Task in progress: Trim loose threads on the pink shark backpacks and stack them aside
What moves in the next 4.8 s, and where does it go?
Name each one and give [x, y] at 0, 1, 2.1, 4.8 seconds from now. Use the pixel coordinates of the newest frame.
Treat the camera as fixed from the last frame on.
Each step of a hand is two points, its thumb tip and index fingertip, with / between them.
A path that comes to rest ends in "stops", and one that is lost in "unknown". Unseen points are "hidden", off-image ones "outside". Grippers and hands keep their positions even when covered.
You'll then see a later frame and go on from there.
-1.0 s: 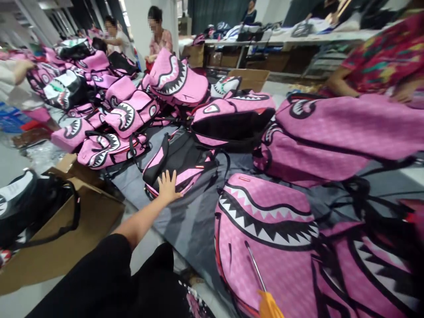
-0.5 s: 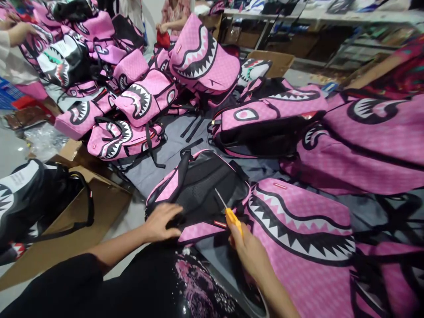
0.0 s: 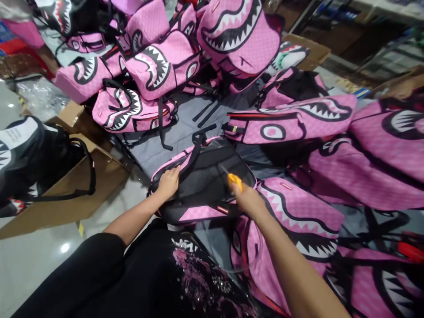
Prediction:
yellow air blow gun: [234, 182] [284, 229] [212, 257] [196, 261]
left hand: [179, 180]/[180, 171] [204, 225]/[212, 207] unknown
right hand: [222, 190]/[223, 196] [278, 236]/[278, 259] [209, 262]/[215, 267] [193, 264]/[193, 265]

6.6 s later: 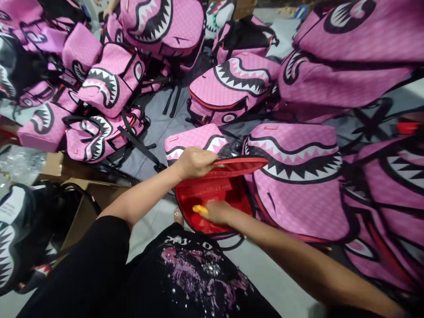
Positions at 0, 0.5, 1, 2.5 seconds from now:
yellow air blow gun: [201, 210] [211, 202] [221, 194] [204, 188]
pink shark backpack: [207, 177] [199, 175] [206, 167] [213, 170]
left hand: [216, 160]/[210, 163] [214, 153]/[201, 157] [231, 156]/[213, 159] [226, 167]/[214, 159]

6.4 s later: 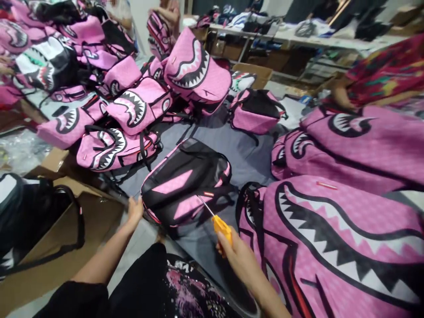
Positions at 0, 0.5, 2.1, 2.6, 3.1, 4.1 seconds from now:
yellow air blow gun: [222, 229] [212, 192] [253, 223] [250, 207] [203, 240] [217, 237]
pink shark backpack: [187, 184] [183, 184] [184, 183] [188, 183] [190, 188] [204, 173]
left hand: [144, 195]/[142, 195] [163, 192]/[166, 193] [189, 216]/[189, 202] [196, 216]/[198, 201] [158, 191]/[162, 195] [170, 176]/[180, 177]
right hand: [217, 230]/[216, 229] [207, 193]/[209, 194] [240, 233]/[247, 233] [240, 216]/[251, 217] [203, 250]/[206, 240] [212, 247]/[217, 241]

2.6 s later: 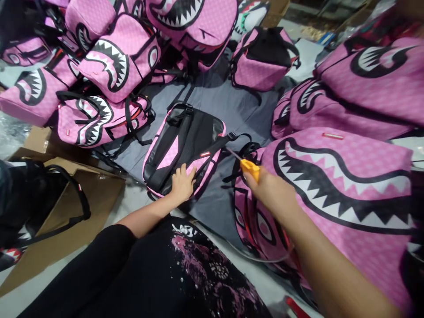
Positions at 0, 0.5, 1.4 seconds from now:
yellow air blow gun: [250, 169] [202, 203] [216, 200]
pink shark backpack: [185, 152] [187, 157] [202, 141]
left hand: [195, 183]/[197, 170] [155, 163]/[160, 167] [167, 147]/[177, 148]
right hand: [239, 178]/[250, 179] [202, 211]/[205, 204] [211, 209]/[215, 203]

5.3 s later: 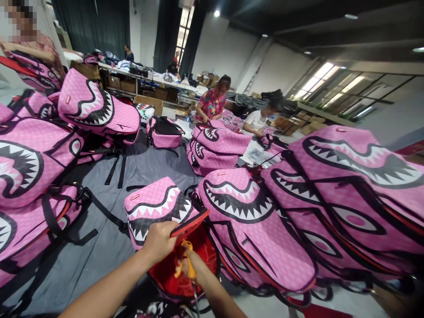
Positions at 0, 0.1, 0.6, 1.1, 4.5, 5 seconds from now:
yellow air blow gun: [187, 258] [182, 254] [181, 264] [190, 261] hidden [198, 245]
pink shark backpack: [169, 234] [166, 232] [162, 220] [162, 219] [246, 198] [246, 198]
pink shark backpack: [33, 234] [33, 234] [33, 234] [33, 234] [131, 223] [145, 220]
left hand: [172, 232]/[178, 235] [173, 229]/[177, 231] [166, 208]/[168, 208] [168, 214]/[170, 213] [140, 220]/[139, 224] [166, 266]/[163, 265]
right hand: [185, 244]/[182, 257] [183, 242]/[178, 254] [179, 251]/[174, 261] [186, 255]/[189, 267] unknown

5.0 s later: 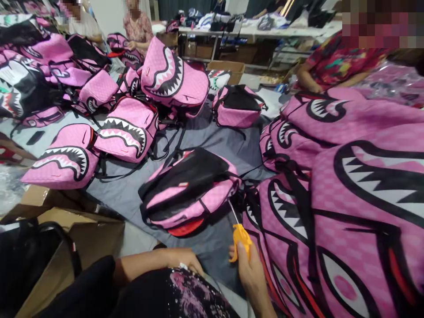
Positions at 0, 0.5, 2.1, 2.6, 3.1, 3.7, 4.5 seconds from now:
yellow air blow gun: [241, 240] [210, 188] [257, 226] [201, 264] [205, 237] [206, 257] [174, 271]
pink shark backpack: [189, 190] [189, 196] [189, 195] [183, 204] [189, 190] [191, 187] [187, 194]
left hand: [198, 236]/[196, 234] [155, 209]/[149, 194] [192, 232]/[194, 216] [154, 204]/[159, 205] [160, 192]/[166, 196] [161, 189]/[174, 197] [163, 215]/[164, 203]
right hand: [240, 241]/[238, 240] [208, 192]/[212, 192] [247, 236]/[252, 234] [207, 275]/[206, 258] [202, 248]/[209, 236] [202, 269]/[209, 259] [175, 280]/[179, 268]

